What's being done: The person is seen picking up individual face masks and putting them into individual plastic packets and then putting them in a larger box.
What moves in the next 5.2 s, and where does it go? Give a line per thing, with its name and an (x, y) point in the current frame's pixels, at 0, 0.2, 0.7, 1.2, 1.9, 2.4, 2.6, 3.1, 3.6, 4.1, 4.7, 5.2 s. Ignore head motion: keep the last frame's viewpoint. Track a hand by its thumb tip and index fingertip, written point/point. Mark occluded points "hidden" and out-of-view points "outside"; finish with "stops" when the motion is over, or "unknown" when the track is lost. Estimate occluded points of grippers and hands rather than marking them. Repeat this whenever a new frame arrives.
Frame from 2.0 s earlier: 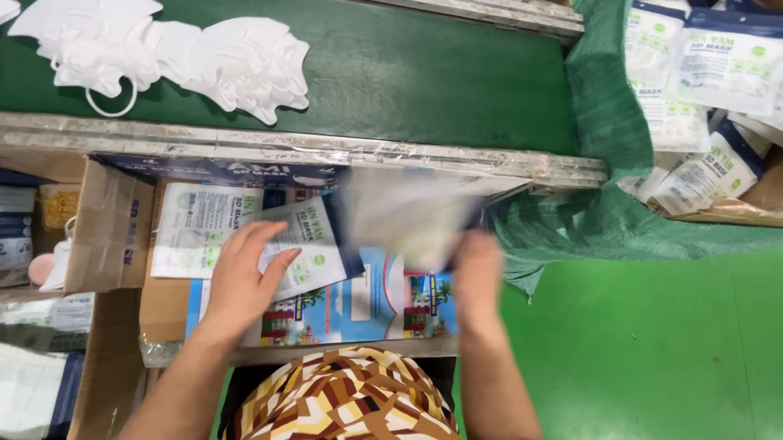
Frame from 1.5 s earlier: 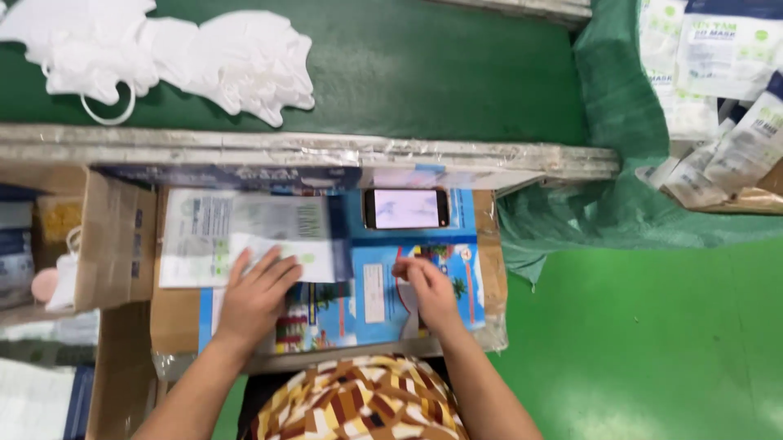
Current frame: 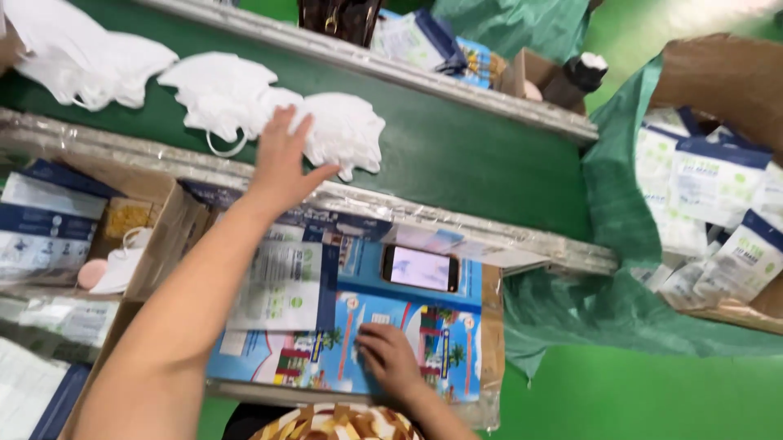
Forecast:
white and navy mask packet: (288, 287) (288, 287) (288, 287) (288, 287) (277, 267) (289, 277) (332, 283) (332, 302) (334, 350) (352, 366) (695, 175) (695, 175)
bunch of white face masks: (340, 132) (359, 123) (400, 280) (382, 318) (444, 374) (364, 346) (362, 329) (370, 314) hidden hidden hidden hidden
bunch of white face masks: (224, 94) (224, 94) (224, 94) (224, 94) (224, 94) (224, 94) (224, 94) (224, 94) (224, 94) (224, 94) (336, 146) (363, 192)
left hand: (335, 171)/(310, 120) (375, 171)/(366, 121) (361, 286)/(366, 257) (349, 340)/(366, 287) (303, 303)/(306, 281) (313, 287)/(305, 289) (335, 326)/(332, 318) (339, 334)/(332, 331) (356, 332)/(354, 329) (344, 344)/(348, 333) (353, 179)/(313, 116) (315, 195)/(323, 180)
right hand: (359, 355)/(358, 337) (359, 348)/(358, 337) (413, 285)/(410, 259) (361, 346)/(375, 304) (414, 349)/(405, 337) (372, 354)/(365, 332) (353, 344)/(356, 316) (347, 344)/(348, 323) (337, 375)/(331, 363) (359, 344)/(358, 322) (537, 299)/(525, 283) (418, 318)/(412, 299)

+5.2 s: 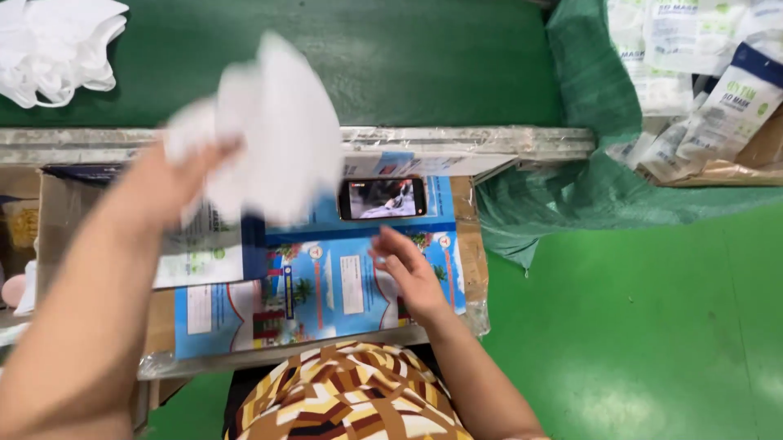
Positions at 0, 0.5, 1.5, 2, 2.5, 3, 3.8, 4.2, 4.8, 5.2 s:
white and navy mask packet: (208, 247) (208, 247) (208, 247) (178, 245) (207, 242) (253, 267) (290, 313) (312, 298) (721, 67) (721, 67)
bunch of white face masks: (269, 134) (326, 272) (332, 274) (442, 294) (302, 312) (337, 271) hidden hidden hidden hidden
bunch of white face masks: (56, 49) (56, 49) (56, 49) (56, 49) (56, 49) (56, 49) (56, 49) (56, 49) (237, 49) (289, 245)
left hand: (237, 149)/(245, 130) (308, 306)/(294, 238) (326, 296)/(339, 257) (260, 245)/(251, 227) (275, 265)/(265, 266) (310, 277)/(305, 269) (303, 277)/(297, 261) (296, 255)/(294, 245) (250, 93)/(251, 66) (300, 271)/(277, 212)
right hand: (389, 262)/(381, 243) (342, 293)/(351, 260) (336, 294)/(333, 269) (392, 271)/(387, 265) (321, 319)/(319, 292) (330, 297)/(323, 287) (332, 292)/(331, 272) (372, 267)/(373, 260) (434, 229)/(426, 217) (345, 266)/(348, 239)

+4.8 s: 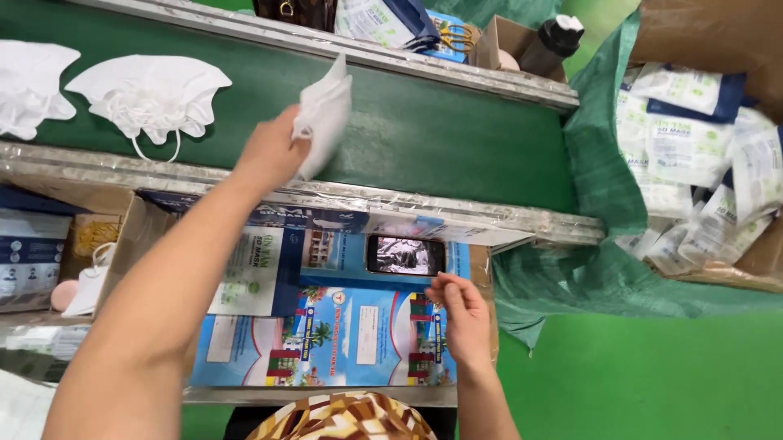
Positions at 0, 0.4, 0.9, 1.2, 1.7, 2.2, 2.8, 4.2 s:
white and navy mask packet: (254, 271) (254, 271) (254, 271) (254, 271) (229, 277) (235, 276) (297, 305) (323, 349)
bunch of white face masks: (323, 119) (354, 290) (341, 331) (347, 320) (491, 399) (350, 325) (354, 317) hidden
left hand: (308, 144)/(311, 122) (328, 311)/(316, 252) (331, 334)/(346, 279) (336, 344)/(356, 290) (292, 282)/(282, 257) (284, 275)/(276, 255) (317, 331)/(308, 324) (328, 324)/(325, 316)
right hand: (455, 285)/(448, 272) (366, 310)/(372, 284) (338, 345)/(347, 303) (338, 344)/(346, 308) (380, 332)/(378, 315) (358, 350)/(350, 321) (344, 316)/(350, 303) (344, 336)/(345, 322)

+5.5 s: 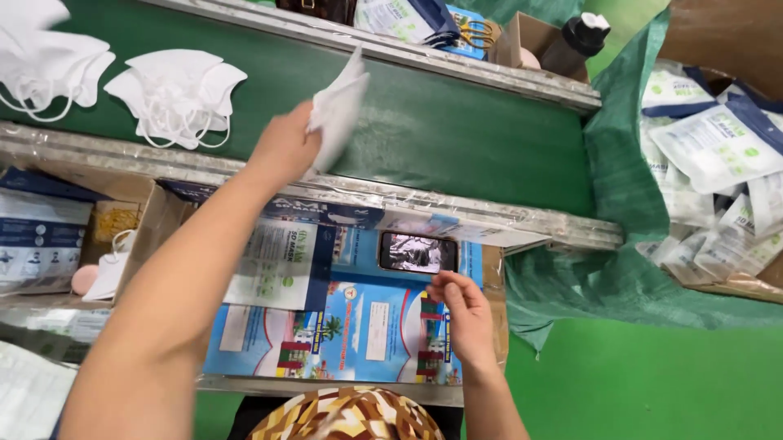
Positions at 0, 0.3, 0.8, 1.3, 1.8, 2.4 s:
bunch of white face masks: (338, 112) (371, 288) (341, 324) stops
left hand: (312, 136)/(317, 114) (336, 301)/(346, 276) (335, 331)/(345, 278) (324, 345)/(344, 280) (326, 323)/(344, 285) (329, 330)/(342, 272)
right hand: (453, 284)/(447, 270) (383, 302)/(387, 262) (347, 338)/(359, 302) (339, 350)/(362, 291) (342, 340)/(369, 286) (337, 345)/(346, 301)

